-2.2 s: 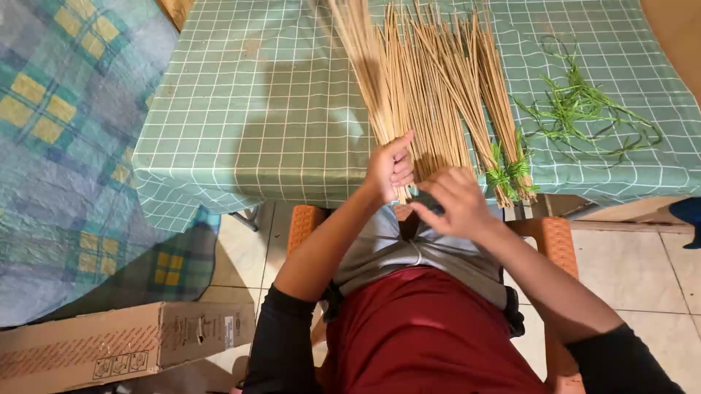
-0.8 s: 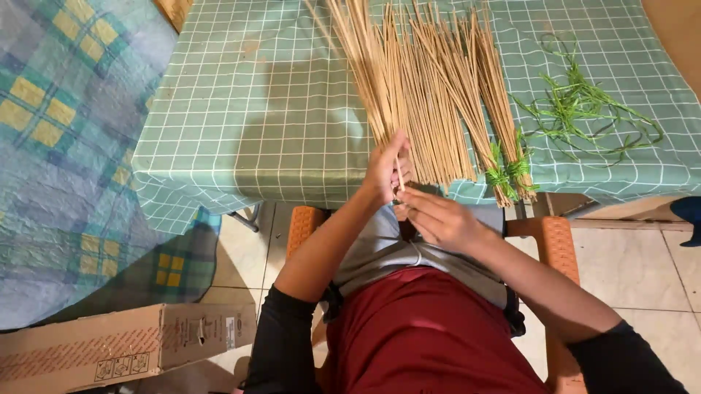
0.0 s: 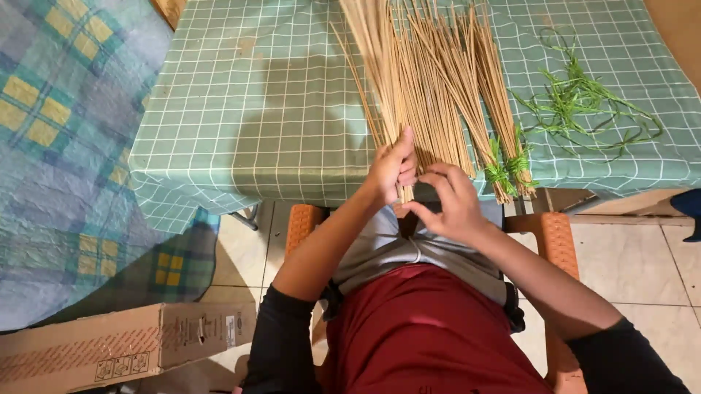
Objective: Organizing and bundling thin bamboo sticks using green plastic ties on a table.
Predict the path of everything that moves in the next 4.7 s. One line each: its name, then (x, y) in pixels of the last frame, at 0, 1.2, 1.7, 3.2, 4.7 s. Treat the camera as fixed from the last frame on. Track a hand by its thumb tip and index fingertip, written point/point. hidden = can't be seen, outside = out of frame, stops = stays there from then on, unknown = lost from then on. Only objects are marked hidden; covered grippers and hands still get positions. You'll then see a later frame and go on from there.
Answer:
bunch of thin bamboo sticks: (381, 72) (397, 76) (380, 76) (367, 80) (422, 71)
left hand: (408, 126)/(403, 160) (387, 129)/(412, 162) (368, 123)/(398, 154) (410, 130)/(404, 161) (417, 143)/(429, 167)
right hand: (407, 202)/(419, 178) (419, 191)/(430, 183) (434, 175)/(431, 172) (411, 196)/(401, 185) (437, 179)/(439, 145)

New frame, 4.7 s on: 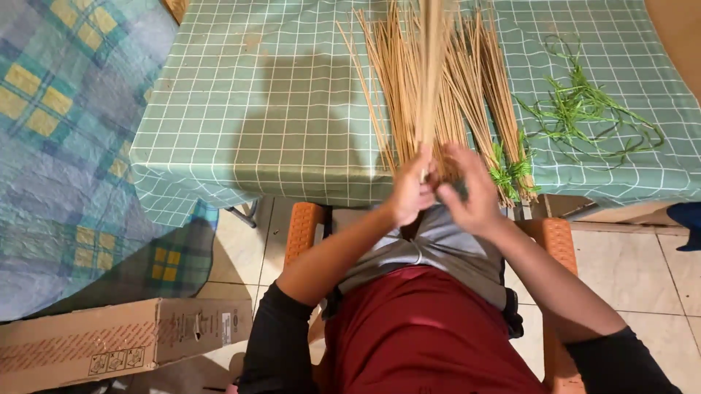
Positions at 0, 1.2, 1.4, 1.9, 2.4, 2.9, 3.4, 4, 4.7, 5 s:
bunch of thin bamboo sticks: (429, 72) (409, 75) (393, 78) (394, 77) (397, 76) (402, 77) (390, 76) (397, 80) stops
left hand: (422, 144)/(433, 169) (398, 129)/(418, 159) (389, 128)/(411, 154) (390, 131)/(411, 156) (392, 132)/(413, 159) (409, 131)/(428, 151) (420, 142)/(415, 166) (389, 135)/(418, 167) (380, 130)/(405, 161) (382, 131)/(407, 162)
right hand: (440, 181)/(444, 147) (433, 198)/(430, 175) (437, 189)/(432, 180) (444, 172)/(445, 169) (442, 178)/(445, 178) (421, 206)/(425, 212) (411, 219)/(411, 219) (415, 207)/(416, 203) (450, 180)/(438, 173) (448, 172)/(440, 166)

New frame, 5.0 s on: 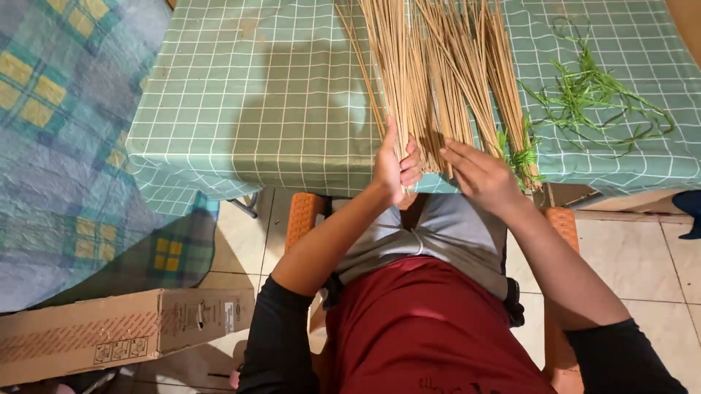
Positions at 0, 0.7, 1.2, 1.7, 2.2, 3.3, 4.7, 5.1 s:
bunch of thin bamboo sticks: (394, 68) (405, 73) (373, 55) (369, 53) (376, 56) (401, 68) (384, 63) (384, 65)
left hand: (383, 119)/(409, 152) (435, 135)/(426, 158) (404, 122)/(403, 161) (402, 123)/(395, 150) (411, 126)/(406, 153) (387, 127)/(419, 156) (366, 111)/(396, 138) (366, 111)/(397, 138)
right hand: (451, 162)/(443, 156) (419, 195)/(415, 193) (398, 234)/(371, 229) unknown

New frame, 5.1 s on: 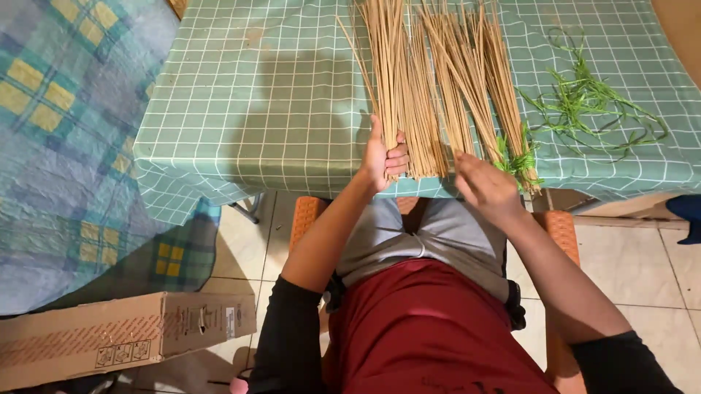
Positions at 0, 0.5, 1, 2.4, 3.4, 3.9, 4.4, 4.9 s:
bunch of thin bamboo sticks: (387, 70) (390, 71) (392, 72) (409, 79) (388, 76) (397, 77) (369, 72) (368, 80)
left hand: (369, 115)/(399, 141) (411, 120)/(417, 136) (420, 135)/(408, 144) (436, 142)/(421, 169) (415, 132)/(406, 157) (424, 131)/(412, 157) (408, 120)/(403, 151) (418, 122)/(408, 149)
right hand: (457, 172)/(457, 166) (413, 218)/(414, 215) (413, 218)/(413, 213) (418, 211)/(436, 195) (454, 168)/(452, 169) (415, 211)/(418, 213) (414, 216)/(422, 215) (414, 212)/(416, 197)

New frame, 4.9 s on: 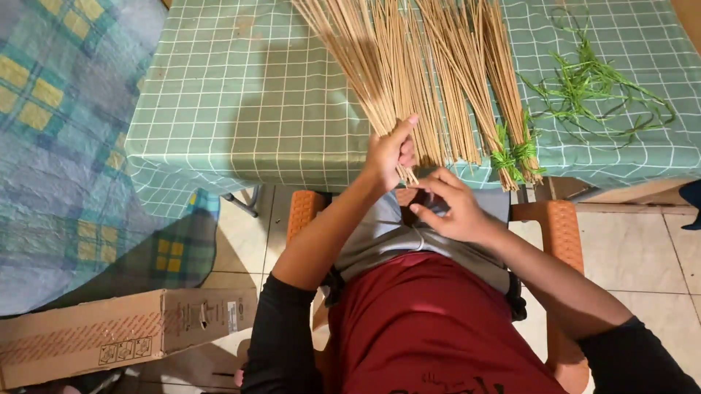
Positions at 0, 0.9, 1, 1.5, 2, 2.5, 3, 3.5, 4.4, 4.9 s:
bunch of thin bamboo sticks: (361, 70) (383, 67) (382, 70) (394, 66) (383, 63) (381, 62) (397, 67) (389, 64) (404, 70) (399, 66)
left hand: (415, 113)/(405, 142) (427, 117)/(413, 154) (424, 118)/(412, 154) (425, 127)/(412, 159) (415, 125)/(403, 144) (410, 127)/(402, 141) (434, 126)/(428, 144) (427, 128)/(422, 156) (435, 134)/(415, 164) (402, 116)/(409, 150)
right hand: (412, 206)/(414, 190) (421, 204)/(418, 201) (417, 206)/(417, 206) (424, 202)/(439, 213) (444, 168)/(441, 166) (452, 166)/(450, 160) (426, 202)/(426, 200) (417, 200)/(408, 192) (421, 206)/(422, 209) (452, 164)/(449, 161)

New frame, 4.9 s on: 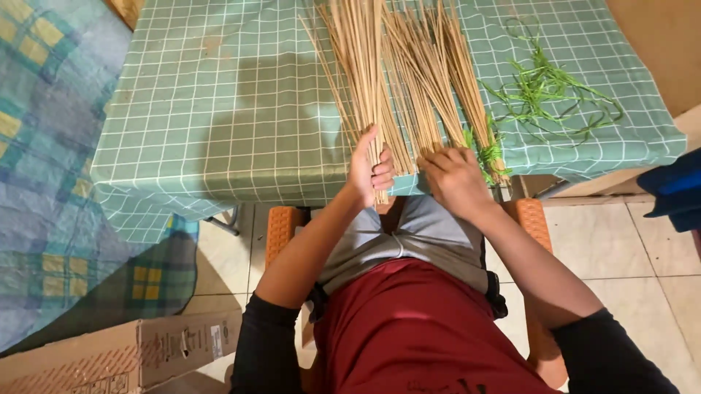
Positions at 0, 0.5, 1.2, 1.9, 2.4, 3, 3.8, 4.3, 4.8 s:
bunch of thin bamboo sticks: (366, 79) (365, 79) (353, 81) (358, 86) (450, 67) (455, 72) (258, 78) (301, 139) (312, 160)
left hand: (372, 126)/(382, 159) (380, 130)/(393, 151) (389, 130)/(391, 165) (402, 139)/(389, 166) (432, 186)/(431, 188) (426, 176)/(425, 167) (316, 75)/(307, 113) (427, 156)/(437, 152) (414, 166)/(430, 164)
right hand: (425, 170)/(422, 167) (426, 181)/(420, 172) (382, 221)/(380, 206) (399, 199)/(410, 195) (400, 154)/(445, 101) (421, 117)/(419, 118) (402, 204)/(409, 191) (438, 171)/(448, 172) (442, 166)/(446, 174)

